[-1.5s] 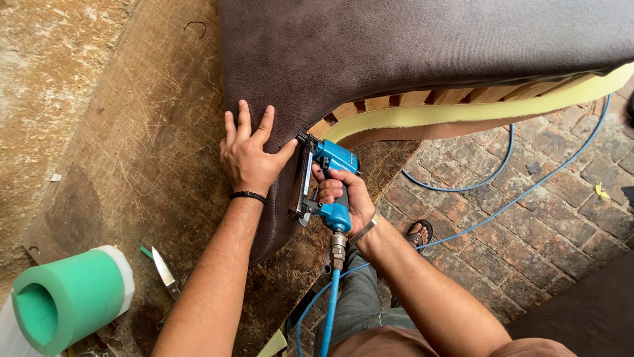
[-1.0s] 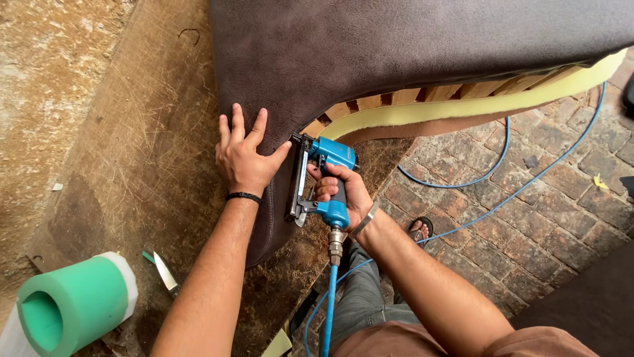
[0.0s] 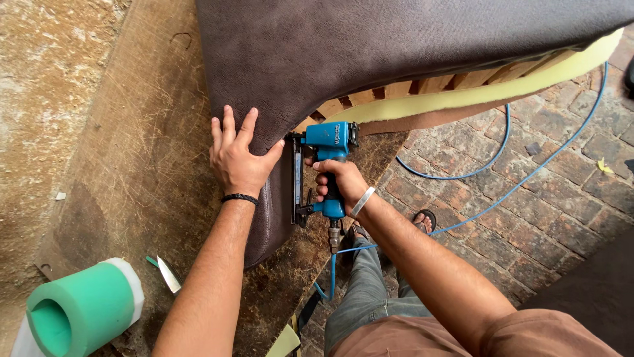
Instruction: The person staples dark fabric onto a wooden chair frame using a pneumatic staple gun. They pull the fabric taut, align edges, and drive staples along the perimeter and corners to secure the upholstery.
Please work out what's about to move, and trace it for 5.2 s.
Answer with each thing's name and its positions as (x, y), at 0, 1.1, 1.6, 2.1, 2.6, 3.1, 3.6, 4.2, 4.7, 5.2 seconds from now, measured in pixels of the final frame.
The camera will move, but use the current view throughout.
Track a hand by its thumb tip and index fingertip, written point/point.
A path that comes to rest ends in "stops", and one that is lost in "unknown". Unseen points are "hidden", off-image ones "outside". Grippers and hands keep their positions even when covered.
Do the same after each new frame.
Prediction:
blue pneumatic staple gun: (325, 167) (336, 168) (319, 181) (318, 179) (327, 172) (323, 171) (366, 177) (455, 229) (515, 234) (538, 189)
left hand: (280, 145)/(255, 110) (279, 145)/(255, 112) (280, 145)/(256, 110) (279, 149)/(256, 112) (276, 149)/(255, 113) (276, 149)/(254, 114) (256, 143)/(253, 113) (251, 134)/(253, 114) (266, 134)/(240, 106) (407, 83)/(380, 41)
right hand: (317, 166)/(307, 165) (330, 167)/(316, 165) (320, 167)/(303, 169) (323, 159)/(307, 168) (325, 157)/(311, 168) (317, 162)/(307, 169) (355, 176)/(364, 182) (444, 237)/(456, 248) (508, 255)/(518, 254) (526, 208)/(538, 209)

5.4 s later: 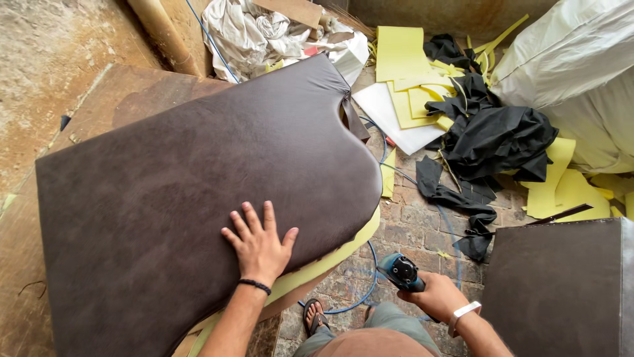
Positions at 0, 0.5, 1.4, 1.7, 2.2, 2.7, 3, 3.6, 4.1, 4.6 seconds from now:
blue pneumatic staple gun: (402, 273) (453, 206) (435, 172) (406, 143) (371, 152) (359, 168) (357, 157) (372, 195) (354, 200) (400, 174)
left hand: (293, 228)/(265, 200) (348, 188)/(321, 168) (373, 183)/(366, 169) (385, 272)/(377, 256) (394, 194)/(382, 188) (385, 179)/(374, 181) (384, 173)/(373, 177) (393, 197)/(388, 202) (381, 194)/(350, 208) (376, 200)/(347, 214)
right hand: (400, 295)/(407, 286) (456, 221)/(462, 216) (442, 185)/(445, 179) (421, 152)/(422, 145) (396, 155)/(375, 147) (384, 173)/(367, 161) (379, 163)/(365, 154) (403, 193)/(377, 184) (380, 199)/(357, 190) (403, 177)/(409, 177)

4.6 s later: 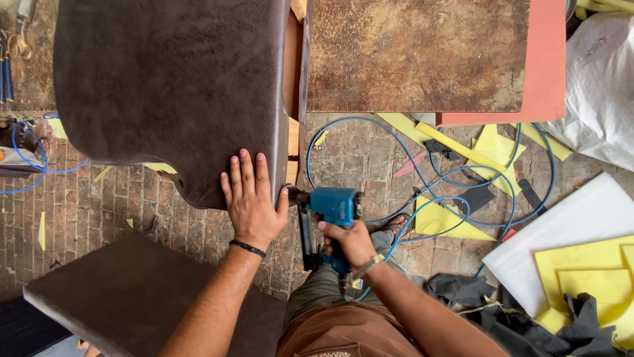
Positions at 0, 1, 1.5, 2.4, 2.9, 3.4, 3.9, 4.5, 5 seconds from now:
blue pneumatic staple gun: (330, 220) (318, 219) (335, 215) (122, 175) outside outside outside outside outside
left hand: (284, 186)/(258, 151) (282, 188)/(253, 152) (289, 191)/(260, 152) (69, 264)/(60, 221) outside (33, 57)/(59, 58) outside outside outside
right hand: (321, 222)/(325, 229) (308, 215)/(306, 221) (329, 208)/(320, 208) (173, 152)/(162, 156) (26, 56)/(30, 54) outside outside outside outside

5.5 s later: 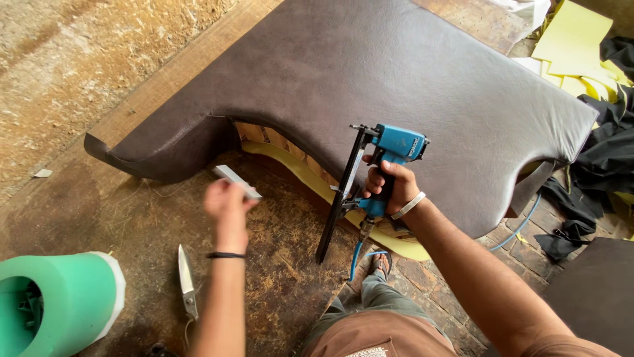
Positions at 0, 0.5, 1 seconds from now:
blue pneumatic staple gun: (379, 169) (352, 176) (345, 204)
strip of staples: (237, 181) (388, 153) hidden
left hand: (240, 183)/(235, 180) (326, 176)/(322, 167) (311, 226)/(302, 216)
right hand: (385, 162)/(365, 158) (357, 178)/(336, 177) (342, 207)/(319, 209)

